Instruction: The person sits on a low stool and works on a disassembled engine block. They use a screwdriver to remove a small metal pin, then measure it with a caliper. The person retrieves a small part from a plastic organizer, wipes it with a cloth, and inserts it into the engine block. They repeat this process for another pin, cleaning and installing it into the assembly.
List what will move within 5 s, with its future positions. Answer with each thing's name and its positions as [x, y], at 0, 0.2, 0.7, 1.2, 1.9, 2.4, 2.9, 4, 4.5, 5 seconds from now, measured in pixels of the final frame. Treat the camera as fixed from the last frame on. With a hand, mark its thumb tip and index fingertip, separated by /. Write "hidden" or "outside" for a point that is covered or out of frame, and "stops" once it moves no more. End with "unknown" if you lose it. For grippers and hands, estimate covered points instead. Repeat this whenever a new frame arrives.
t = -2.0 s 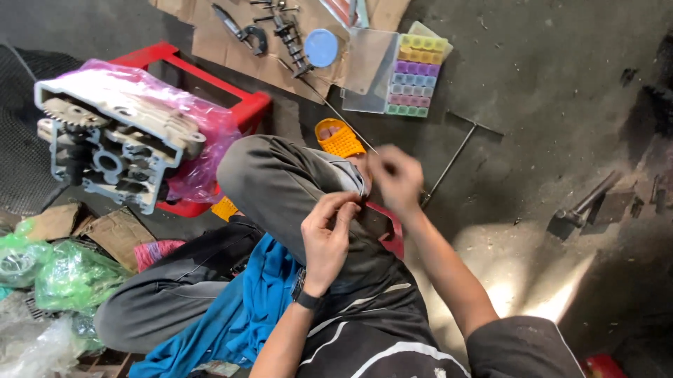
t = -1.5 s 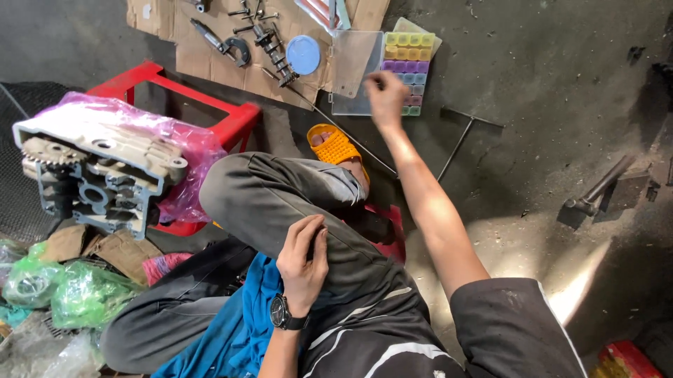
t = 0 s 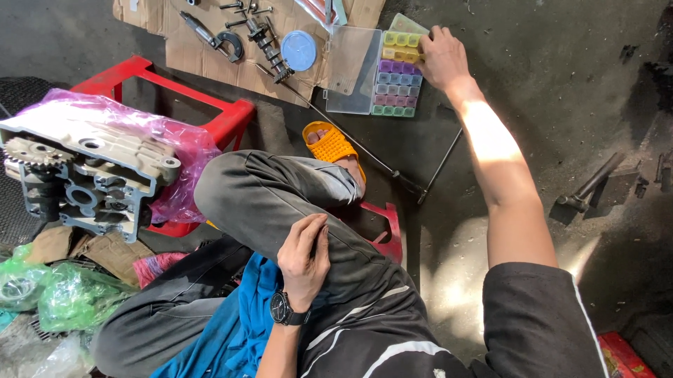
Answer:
orange-yellow compartment strip: [403, 55] [404, 54] [377, 131] [209, 373] [209, 335] [223, 335] [204, 368] [227, 316] [231, 314] [230, 322]
left hand: [323, 227]/[325, 219] [325, 225]/[326, 217] [315, 210]/[294, 172] [203, 354]/[194, 328] [195, 317]/[203, 314] [206, 318]/[201, 299] [208, 333]/[200, 309] [226, 311]/[221, 288] [229, 306]/[222, 283] [225, 312]/[217, 288]
right hand: [416, 62]/[425, 45] [418, 60]/[425, 46] [412, 134]/[403, 120] [239, 362]/[211, 372] [222, 327]/[207, 324] [220, 309]/[206, 309] outside [244, 316]/[234, 312] [248, 314]/[236, 315] [243, 322]/[233, 319]

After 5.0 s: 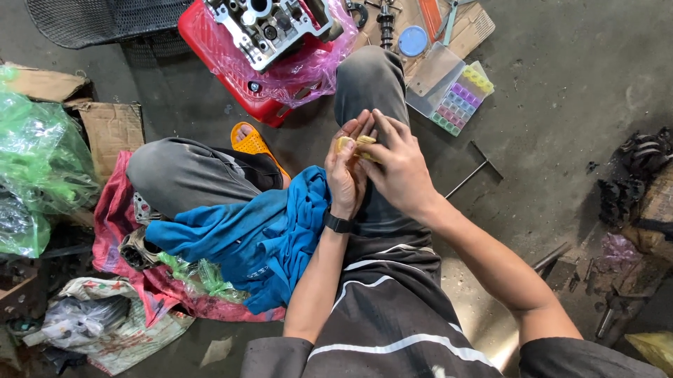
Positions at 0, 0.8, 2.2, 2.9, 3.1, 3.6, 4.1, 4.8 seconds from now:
orange-yellow compartment strip: [360, 146] [355, 142] [356, 150] [418, 149] [460, 139] [482, 77] [485, 74] [465, 84]
left hand: [351, 142]/[353, 119] [347, 142]/[349, 121] [345, 140]/[346, 124] [409, 141]/[416, 120] [461, 135]/[451, 110] [407, 141]/[383, 99] [411, 146]/[382, 114] [359, 157]/[358, 142]
right hand: [360, 158]/[360, 148] [358, 157]/[355, 150] [352, 163]/[351, 156] [428, 162]/[431, 167] [473, 151]/[477, 152] [490, 85]/[493, 87] [497, 82]/[499, 83] [369, 151]/[366, 156]

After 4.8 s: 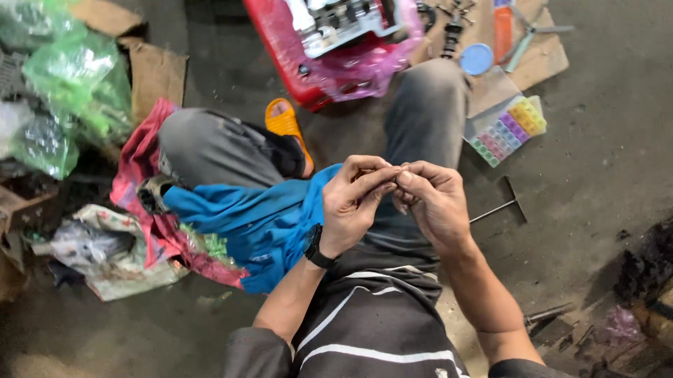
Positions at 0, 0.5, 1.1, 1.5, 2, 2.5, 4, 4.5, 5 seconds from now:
tiny metal valve shim: hidden [345, 175] [333, 168] [329, 161] hidden hidden hidden hidden hidden
left hand: [392, 181]/[395, 167] [337, 175]/[334, 162] [332, 168]/[332, 165] [326, 161]/[332, 169] [313, 138]/[315, 139] [326, 157]/[326, 141] [332, 171]/[335, 148] [335, 168]/[333, 148] [308, 137]/[295, 121]
right hand: [402, 174]/[397, 177] [356, 174]/[351, 175] [337, 167]/[336, 155] [334, 168]/[328, 154] [332, 89]/[331, 87] [323, 12]/[325, 5] [332, 11]/[333, 7] [327, 3]/[321, 7] [316, 181]/[328, 174]

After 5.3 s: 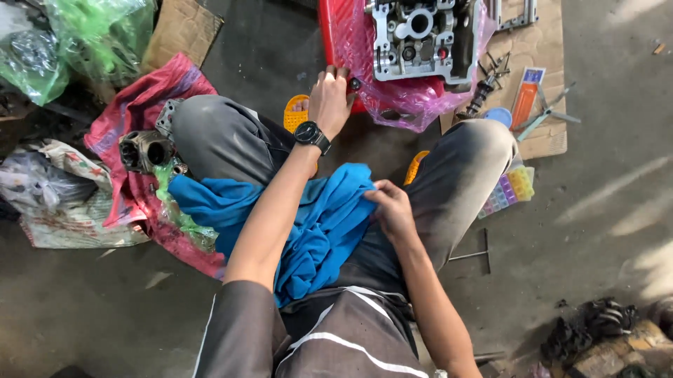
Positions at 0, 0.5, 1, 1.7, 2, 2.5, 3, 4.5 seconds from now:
small cylindrical metal tappet: [355, 84] [345, 82] [306, 181] [310, 158] [340, 182] [302, 201] [317, 211] hidden
blue cloth: [310, 226] [308, 227] [305, 231] [302, 246] [298, 257] [295, 247] [303, 247] [285, 236]
left hand: [353, 96]/[346, 73] [353, 87]/[351, 75] [300, 188]/[306, 170] [306, 169]/[311, 155] [334, 190]/[345, 173] [294, 208]/[311, 195] [308, 213]/[323, 207] [355, 234]/[349, 229]
right hand: [365, 195]/[371, 191] [358, 184]/[359, 174] [398, 178]/[404, 180] [411, 230]/[424, 208] [348, 252]/[340, 247] [317, 259]/[322, 255] [315, 224]/[327, 228] [353, 224]/[350, 223]

